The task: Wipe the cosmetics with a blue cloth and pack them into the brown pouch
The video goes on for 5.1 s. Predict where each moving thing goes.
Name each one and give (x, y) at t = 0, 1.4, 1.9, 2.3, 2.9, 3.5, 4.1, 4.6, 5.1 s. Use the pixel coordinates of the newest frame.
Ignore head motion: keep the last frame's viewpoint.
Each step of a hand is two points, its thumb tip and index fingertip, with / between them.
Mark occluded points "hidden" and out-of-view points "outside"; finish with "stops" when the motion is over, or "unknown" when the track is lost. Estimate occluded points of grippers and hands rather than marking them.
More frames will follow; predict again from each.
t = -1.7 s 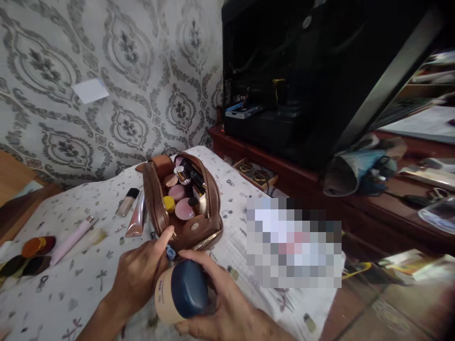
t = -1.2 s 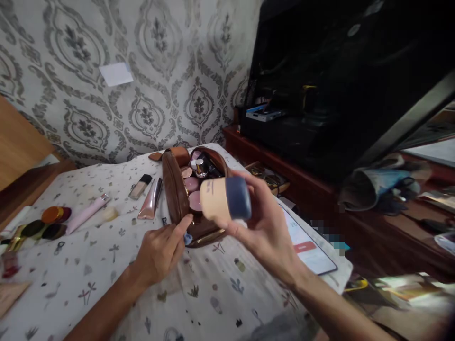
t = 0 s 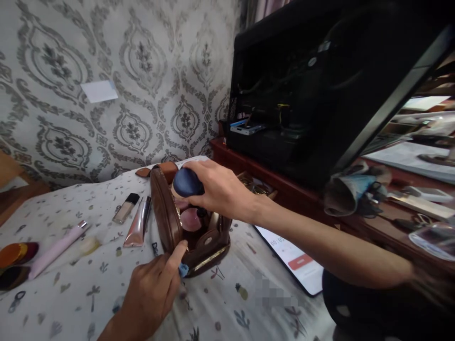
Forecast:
beige bottle with blue cap: (185, 188) hidden hidden (173, 180) stops
blue cloth: (183, 270) (183, 271) (182, 273) (181, 272) (174, 263) (180, 264) (148, 284) (153, 274) (156, 265)
brown leather pouch: (191, 221) (191, 222) (190, 223) (180, 215) (188, 213) (193, 213) (191, 218) stops
left hand: (177, 266)/(188, 238) (177, 268)/(187, 239) (175, 267)/(188, 241) (174, 269)/(187, 242) (174, 269)/(190, 244) (176, 269)/(189, 243) (138, 292)/(146, 264) unknown
right hand: (186, 195)/(184, 175) (173, 182)/(168, 174) (174, 180)/(168, 172) (176, 213)/(183, 225) (222, 266)/(207, 264) (224, 267)/(209, 264) (161, 332)/outside (115, 326)/(104, 326) (123, 308)/(108, 306)

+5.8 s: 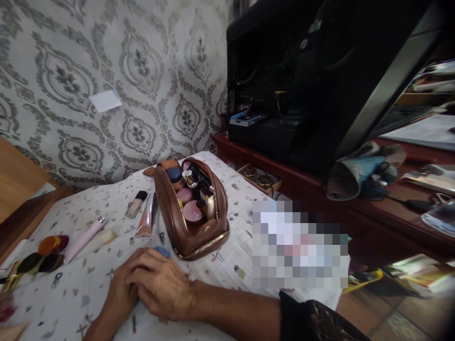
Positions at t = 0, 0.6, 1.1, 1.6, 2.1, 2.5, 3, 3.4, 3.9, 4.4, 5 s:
blue cloth: (162, 252) (161, 251) (153, 264) (143, 280) (139, 242) (139, 211) (124, 247) (134, 285) (131, 287) (110, 293) (110, 292)
foundation bottle with black cap: (136, 204) (136, 204) (136, 204) (136, 204) (136, 204) (139, 200) (130, 224) (137, 250) (142, 288) (130, 290) (131, 282)
left hand: (145, 267)/(153, 260) (144, 268)/(151, 258) (143, 265)/(150, 265) (143, 260)/(150, 258) (128, 235)/(135, 232) (139, 207)/(136, 203) (125, 232)/(124, 227) (128, 261)/(118, 280) (136, 253)/(141, 248) (108, 253)/(115, 267) (116, 256)/(121, 251)
right hand: (135, 288)/(124, 286) (137, 285)/(123, 286) (139, 277)/(121, 284) (142, 267)/(123, 264) (145, 266)/(125, 258) (145, 270)/(128, 263) (141, 260)/(136, 245) (139, 252)/(136, 251) (123, 276)/(130, 271) (117, 308)/(131, 278) (124, 294)/(124, 282)

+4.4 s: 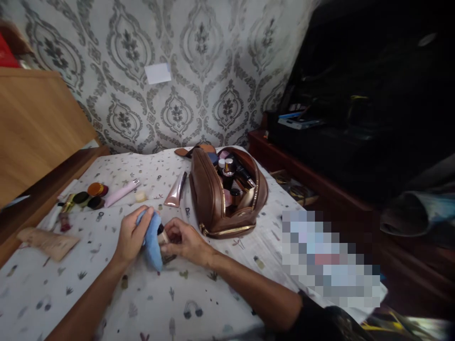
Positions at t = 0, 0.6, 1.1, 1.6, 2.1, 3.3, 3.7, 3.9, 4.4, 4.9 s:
blue cloth: (151, 239) (148, 238) (157, 242) (159, 241) (162, 245) (162, 243) (160, 240) (164, 247) (160, 243) (160, 242)
foundation bottle with black cap: (164, 242) (163, 238) (171, 235) (170, 231) (174, 223) (170, 224) (174, 232) (176, 233) (173, 226) (171, 225)
left hand: (154, 208)/(155, 221) (157, 213)/(158, 210) (157, 214)/(168, 214) (159, 215)/(156, 229) (160, 215)/(160, 231) (163, 218)/(160, 229) (155, 214)/(162, 212) (169, 223)/(171, 211) (164, 216)/(167, 211) (161, 214)/(164, 212)
right hand: (157, 252)/(165, 234) (161, 244)/(159, 235) (163, 244)/(173, 240) (165, 245)/(175, 241) (162, 242)/(168, 232) (169, 223)/(173, 229) (173, 217)/(175, 232) (173, 215)/(175, 237) (162, 237)/(168, 224) (165, 233)/(166, 226)

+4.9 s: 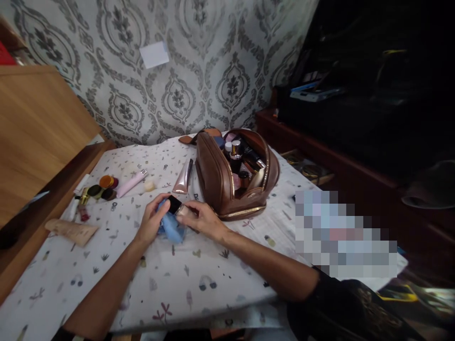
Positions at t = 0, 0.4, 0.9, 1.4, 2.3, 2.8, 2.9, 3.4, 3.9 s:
blue cloth: (171, 226) (168, 226) (169, 228) (170, 225) (165, 204) (182, 217) (183, 220) (168, 210) (169, 210)
left hand: (170, 201)/(173, 199) (168, 200)/(171, 197) (174, 205)/(177, 200) (172, 201)/(174, 197) (168, 201)/(166, 195) (181, 222)/(189, 215) (183, 224)/(190, 220) (170, 205)/(170, 200) (172, 209)/(172, 204)
right hand: (176, 218)/(176, 212) (175, 218)/(176, 212) (174, 219)/(177, 214) (174, 218)/(174, 210) (180, 207)/(177, 201) (186, 197)/(181, 208) (184, 200)/(182, 205) (184, 201)/(182, 202) (187, 197)/(184, 197)

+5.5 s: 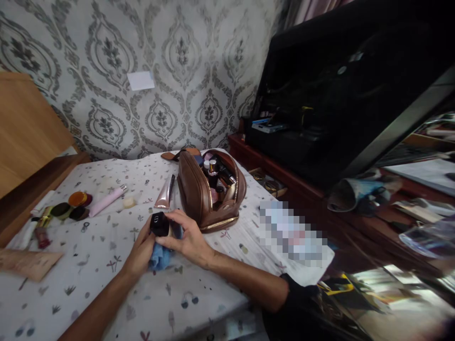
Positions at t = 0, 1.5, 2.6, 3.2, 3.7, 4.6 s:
blue cloth: (159, 257) (218, 233) (218, 232) (218, 233) (217, 224) (178, 236)
foundation bottle with black cap: (161, 226) (224, 189) hidden hidden (220, 197) (221, 193)
left hand: (163, 223)/(166, 220) (207, 240)/(224, 209) (206, 239)/(222, 208) (206, 239)/(223, 209) (204, 229)/(227, 204) (168, 235)/(178, 228)
right hand: (152, 242)/(156, 221) (220, 192)/(214, 174) (218, 201)/(217, 191) (219, 204)/(215, 191) (236, 212)/(236, 218) (226, 218)/(217, 221)

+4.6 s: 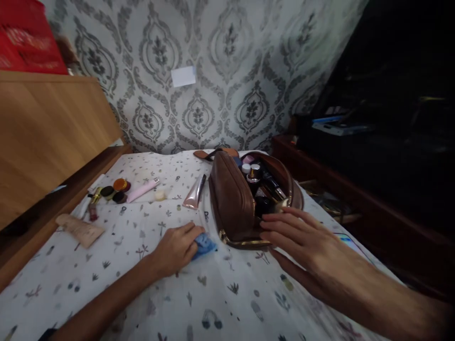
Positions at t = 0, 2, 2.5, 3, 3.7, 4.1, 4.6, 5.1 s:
blue cloth: (204, 244) (140, 220) (154, 237) (171, 231) (155, 221) (159, 221) (163, 227) (158, 220)
small red lip gloss tube: (93, 211) hidden (167, 241) (176, 241) (166, 241) (169, 237) (171, 237) (165, 236)
left hand: (193, 240)/(205, 235) (131, 225)/(138, 221) (151, 227)/(159, 223) (168, 231)/(174, 229) (150, 222)/(158, 221) (154, 222)/(164, 220) (157, 227)/(165, 229) (151, 223)/(160, 220)
right hand: (273, 243)/(257, 244) (173, 238)/(169, 231) (172, 241)/(170, 228) (176, 239)/(175, 234) (175, 241)/(170, 229) (175, 237)/(173, 232) (175, 235)/(175, 231) (177, 239)/(173, 232)

